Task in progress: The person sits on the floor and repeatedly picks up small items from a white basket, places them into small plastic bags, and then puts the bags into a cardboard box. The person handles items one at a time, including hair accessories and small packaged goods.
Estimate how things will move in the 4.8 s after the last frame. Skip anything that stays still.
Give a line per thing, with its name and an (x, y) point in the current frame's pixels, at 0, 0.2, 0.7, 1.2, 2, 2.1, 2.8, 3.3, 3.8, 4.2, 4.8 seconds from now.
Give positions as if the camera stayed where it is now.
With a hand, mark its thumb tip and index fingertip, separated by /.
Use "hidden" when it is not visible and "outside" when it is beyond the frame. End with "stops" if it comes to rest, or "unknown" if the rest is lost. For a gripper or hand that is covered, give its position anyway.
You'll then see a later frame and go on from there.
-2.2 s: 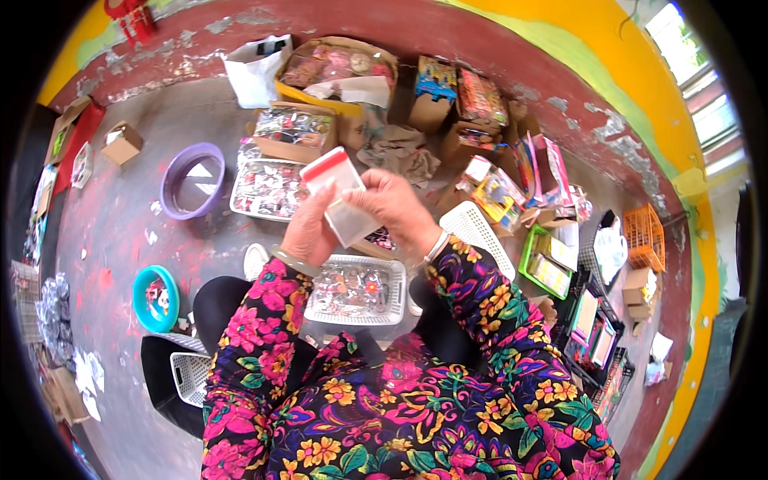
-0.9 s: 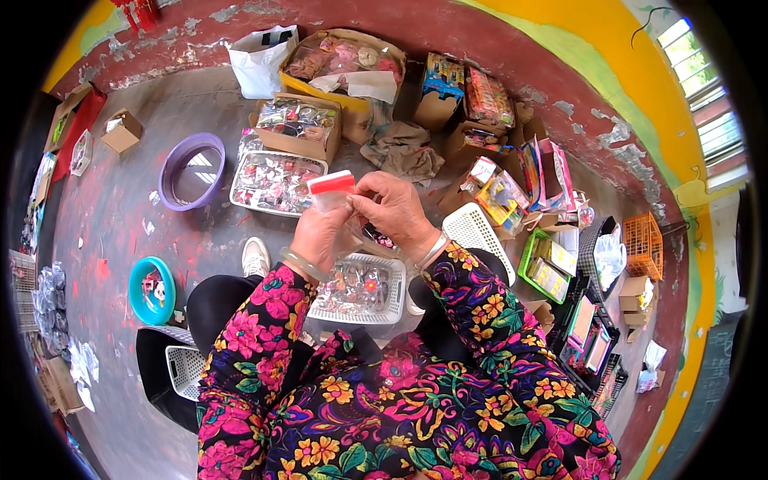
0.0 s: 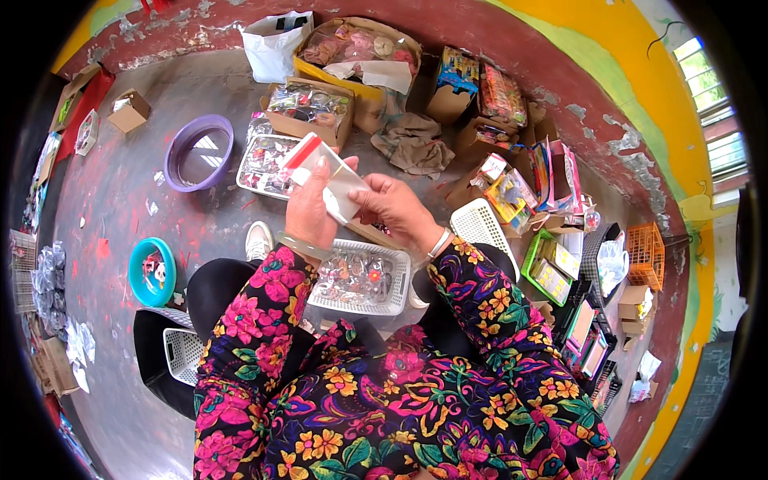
bundle of clear plastic bags with red strips: (329, 178) (358, 164) (379, 206) (375, 205) (371, 194) (371, 197) (367, 191) (366, 191) (364, 194) (362, 195) (364, 203)
left hand: (322, 159)/(336, 150) (318, 154)/(336, 142) (381, 219)/(387, 213) (376, 210)/(384, 207) (371, 199)/(381, 193) (371, 203)/(380, 197) (370, 199)/(377, 186) (368, 200)/(374, 186) (368, 202)/(375, 191) (367, 202)/(374, 193) (371, 211)/(379, 205)
right hand: (354, 190)/(354, 194) (391, 158)/(394, 157) (384, 180)/(382, 169) (382, 181)/(382, 170) (376, 170)/(382, 164) (374, 172)/(375, 171) (381, 159)/(382, 175) (379, 162)/(389, 173) (374, 176)/(382, 173) (380, 183)/(381, 176) (378, 194)/(374, 187)

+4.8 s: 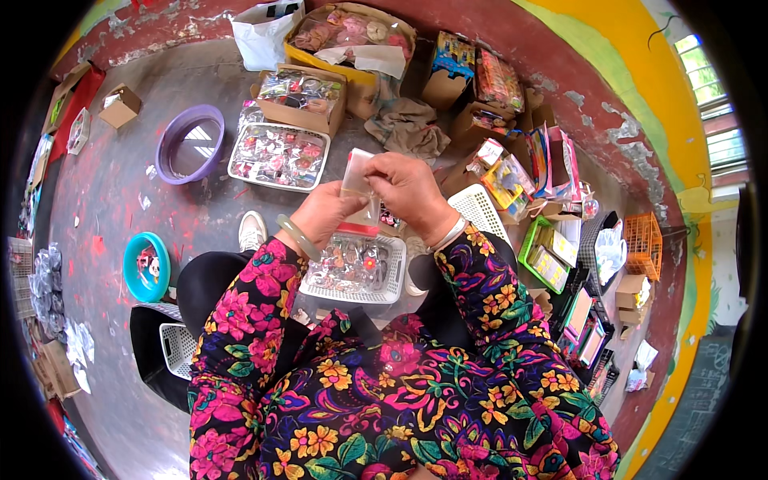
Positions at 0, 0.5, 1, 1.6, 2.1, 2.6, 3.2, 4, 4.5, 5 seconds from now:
bundle of clear plastic bags with red strips: (358, 190) (360, 190) (364, 195) (368, 198) (352, 169) (343, 171) (351, 166) (493, 228) (486, 228) (486, 228)
single clear plastic bag with red strip: hidden hidden hidden (373, 196) (365, 163) (374, 158) (437, 194) (497, 243) (470, 214) (414, 162)
left hand: (365, 198)/(373, 191) (372, 208)/(375, 193) (377, 222)/(380, 207) (368, 224)/(373, 202) (341, 168)/(349, 158) (328, 165)/(332, 156) (329, 163)/(335, 153) (346, 180)/(356, 181) (358, 187)/(366, 187) (368, 181)/(372, 169)
right hand: (372, 180)/(368, 173) (370, 178)/(374, 175) (374, 172)/(381, 170) (385, 169)/(387, 168) (387, 148)/(393, 148) (399, 142)/(400, 144) (402, 148)/(398, 151) (502, 222)/(502, 224) (496, 243)/(494, 251) (420, 133)/(411, 127)

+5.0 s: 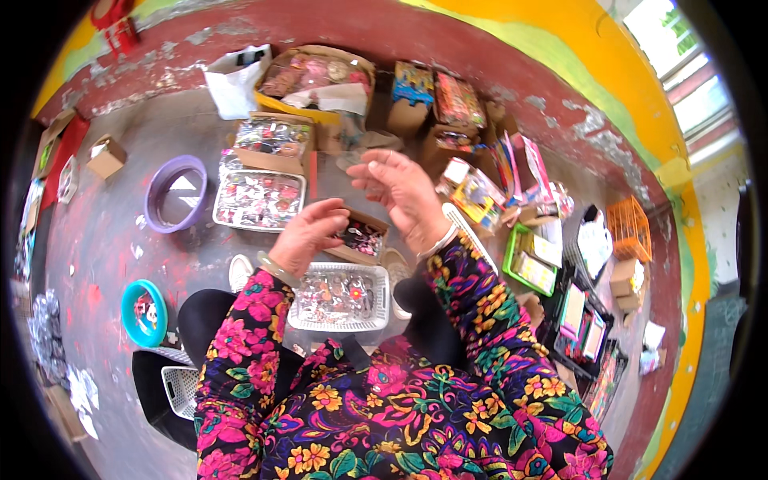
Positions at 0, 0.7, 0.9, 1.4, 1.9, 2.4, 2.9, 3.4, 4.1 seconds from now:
single clear plastic bag with red strip: (374, 192) (340, 210) (351, 226) (350, 229) stops
left hand: (335, 215)/(340, 204) (327, 213)/(338, 213) (341, 227)/(350, 226) (339, 229)/(345, 236) (344, 233)/(346, 237) (340, 229)/(344, 228) (342, 239)/(343, 226) (343, 239)/(348, 220) (339, 233)/(343, 232)
right hand: (376, 165)/(368, 161) (342, 210)/(345, 185) (348, 217)/(342, 213) (346, 217)/(347, 221) (343, 231)/(344, 228) (342, 228)/(342, 224) (343, 226)/(342, 225) (352, 226)/(351, 223) (351, 231)/(350, 230)

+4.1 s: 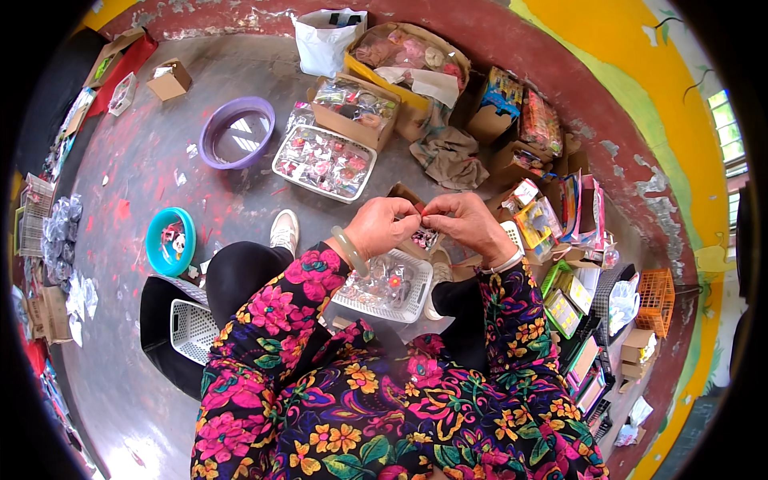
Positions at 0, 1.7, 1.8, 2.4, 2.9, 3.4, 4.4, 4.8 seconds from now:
single clear plastic bag with red strip: (422, 226) (417, 218) (417, 218) (414, 211) (423, 214) (418, 212) (416, 227) (413, 214)
left hand: (414, 221)/(415, 220) (417, 211)/(425, 207) (417, 211)/(424, 206) (408, 207)/(411, 202) (409, 215)/(411, 216) (404, 209)/(405, 211) (419, 226)/(419, 218) (408, 211)/(407, 191)
right hand: (427, 222)/(425, 221) (426, 202)/(435, 194) (425, 204)/(433, 197) (421, 207)/(420, 202) (437, 195)/(439, 195) (435, 194)/(437, 198) (418, 213)/(418, 207) (423, 203)/(421, 200)

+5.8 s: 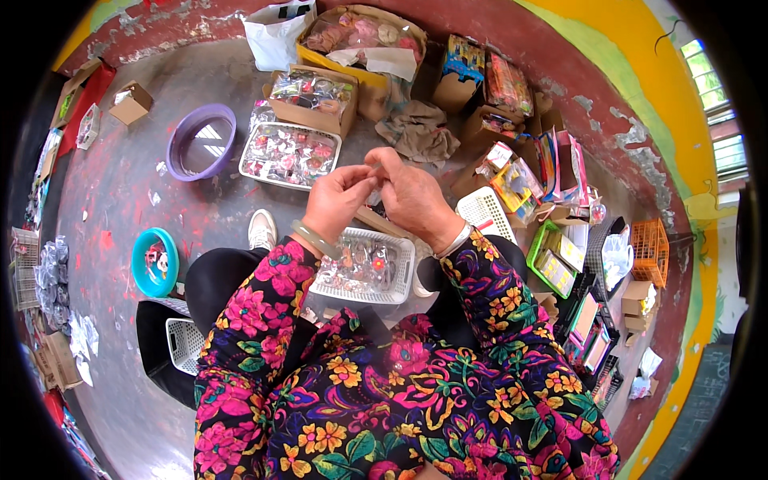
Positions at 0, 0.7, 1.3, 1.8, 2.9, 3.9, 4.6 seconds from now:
single clear plastic bag with red strip: (376, 188) (366, 182) (363, 179) (360, 165) (360, 176) (363, 166) (364, 172)
black beaded hair tie with grey tag: hidden hidden hidden hidden hidden (399, 169) (416, 169)
left hand: (371, 180)/(374, 171) (357, 169)/(361, 166) (358, 170)/(362, 170) (340, 162)/(343, 162) (338, 172)/(342, 171) (346, 162)/(350, 166) (348, 168)/(355, 174)
right hand: (387, 181)/(377, 160) (382, 187)/(358, 141) (383, 190)/(361, 142) (403, 149)/(392, 142) (401, 223)/(402, 220) (400, 171)/(397, 170) (420, 154)/(409, 153)

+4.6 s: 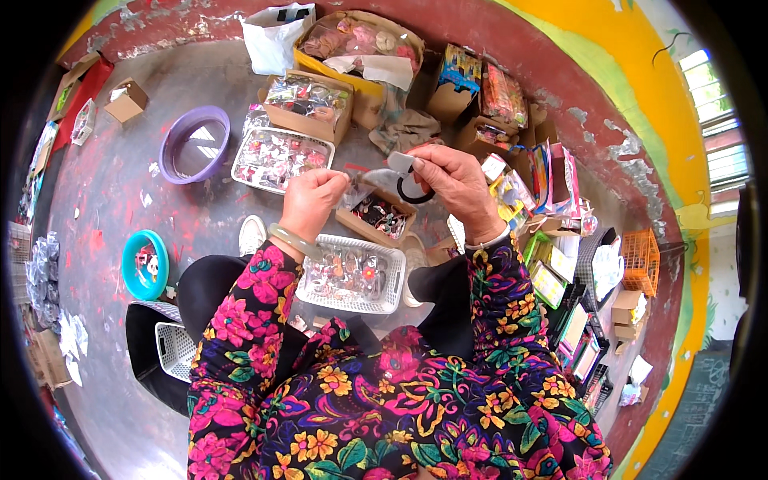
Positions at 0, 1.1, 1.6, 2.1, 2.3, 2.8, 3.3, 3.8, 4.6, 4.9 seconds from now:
single clear plastic bag with red strip: (359, 182) (377, 202) (377, 208) (377, 206) (381, 208) (380, 208) (381, 210) (386, 197) (388, 194) (393, 199)
black beaded hair tie with grey tag: (412, 181) (396, 197) (392, 200) (384, 195) (387, 199) (382, 197) (385, 188) (388, 178) (392, 188) (396, 197)
left hand: (343, 177)/(349, 183) (360, 191)/(373, 198) (359, 192)/(373, 197) (356, 189)/(369, 191) (363, 192)/(374, 198) (364, 192)/(371, 198) (366, 198)/(371, 198) (367, 196)/(372, 184) (362, 192)/(368, 181) (367, 196)/(373, 185)
right hand: (416, 166)/(405, 164) (393, 183)/(394, 185) (396, 189)/(400, 189) (389, 194)/(392, 192) (395, 200)/(398, 194) (392, 193)/(391, 186) (381, 199)/(381, 192) (398, 188)/(394, 160) (414, 173)/(410, 164) (413, 188)/(410, 174)

